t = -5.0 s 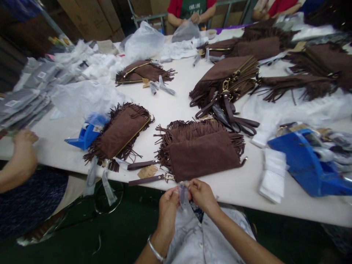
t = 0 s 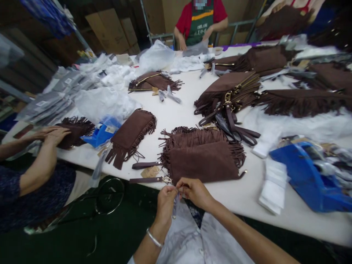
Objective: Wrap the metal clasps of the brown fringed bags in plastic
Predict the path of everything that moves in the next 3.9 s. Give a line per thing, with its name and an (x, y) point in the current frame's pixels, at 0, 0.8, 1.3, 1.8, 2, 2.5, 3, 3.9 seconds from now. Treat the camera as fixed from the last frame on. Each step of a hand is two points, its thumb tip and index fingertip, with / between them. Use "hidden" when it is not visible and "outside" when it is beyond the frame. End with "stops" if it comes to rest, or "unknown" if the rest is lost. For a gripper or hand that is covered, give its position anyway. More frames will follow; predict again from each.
short clear plastic sleeve: (175, 205) (178, 202) (178, 200) (179, 201) (178, 201) (180, 201) (182, 202) (183, 207)
right hand: (183, 190)/(178, 191) (182, 187)/(178, 185) (184, 189)/(180, 182) (185, 189)/(179, 183) (186, 189)/(179, 183) (186, 188)/(181, 183) (186, 189)/(184, 189) (189, 205)/(183, 193)

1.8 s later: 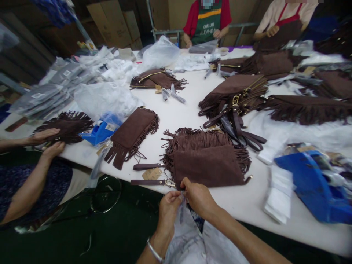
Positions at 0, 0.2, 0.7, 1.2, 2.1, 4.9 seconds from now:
short clear plastic sleeve: (183, 207) (182, 207) (184, 207) (185, 208) (187, 213) hidden
right hand: (189, 195)/(183, 188) (190, 195)/(183, 188) (190, 193)/(185, 188) (191, 194)/(187, 194) (193, 211)/(187, 198) outside

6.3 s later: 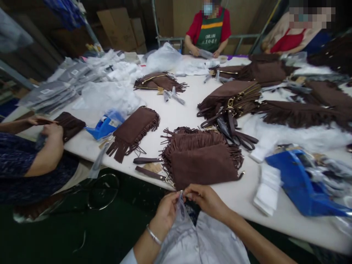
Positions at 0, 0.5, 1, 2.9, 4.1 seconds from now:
right hand: (189, 195)/(185, 198) (182, 193)/(179, 195) (180, 195)/(179, 197) (188, 193)/(186, 194) (181, 199)/(182, 198)

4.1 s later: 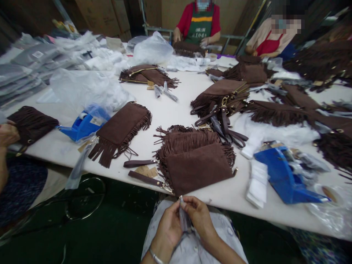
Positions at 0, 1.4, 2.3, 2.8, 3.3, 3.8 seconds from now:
short clear plastic sleeve: (184, 215) (186, 217) (190, 212) (189, 212) (188, 215) (197, 199)
right hand: (182, 203)/(182, 202) (185, 203)/(190, 204) (185, 204)/(183, 202) (185, 205)/(182, 202) (186, 207)/(182, 215) (195, 175)/(189, 165)

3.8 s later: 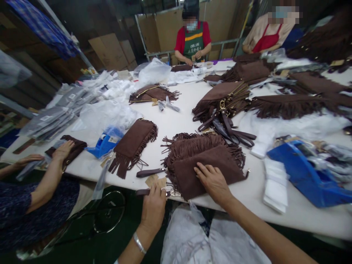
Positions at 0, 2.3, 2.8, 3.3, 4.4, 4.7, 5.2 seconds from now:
brown fringed bag with wrist strap: (206, 169) (202, 162) stops
long clear plastic sleeve: hidden (268, 148) (231, 185) (199, 210) (150, 245) (152, 249) (145, 249)
right hand: (201, 179)/(194, 171) (275, 146)/(270, 149) (244, 178)/(244, 185) (203, 210)/(200, 201) (156, 231)/(159, 229) (159, 242)/(160, 245) (152, 219)/(158, 210)

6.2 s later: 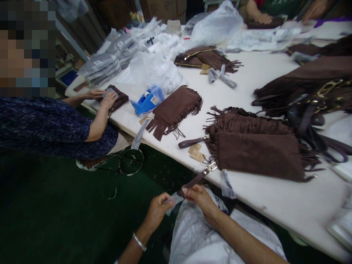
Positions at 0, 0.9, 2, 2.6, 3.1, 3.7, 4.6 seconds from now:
brown fringed bag with wrist strap: (257, 154) (257, 153) (260, 154) (261, 154) (265, 155) (269, 155) (274, 153)
long clear plastic sleeve: (173, 202) (181, 200) (199, 188) (203, 186) (209, 182) (210, 186) (219, 188)
left hand: (175, 202)/(172, 205) (184, 197)/(184, 197) (202, 184)/(202, 188) (204, 182)/(204, 186) (212, 176)/(211, 183) (219, 174)/(215, 179) unknown
right hand: (184, 189)/(184, 191) (186, 192)/(184, 192) (208, 179)/(206, 184) (214, 177)/(211, 179) (219, 180)/(213, 180) (234, 176)/(227, 169) (231, 174)/(222, 167)

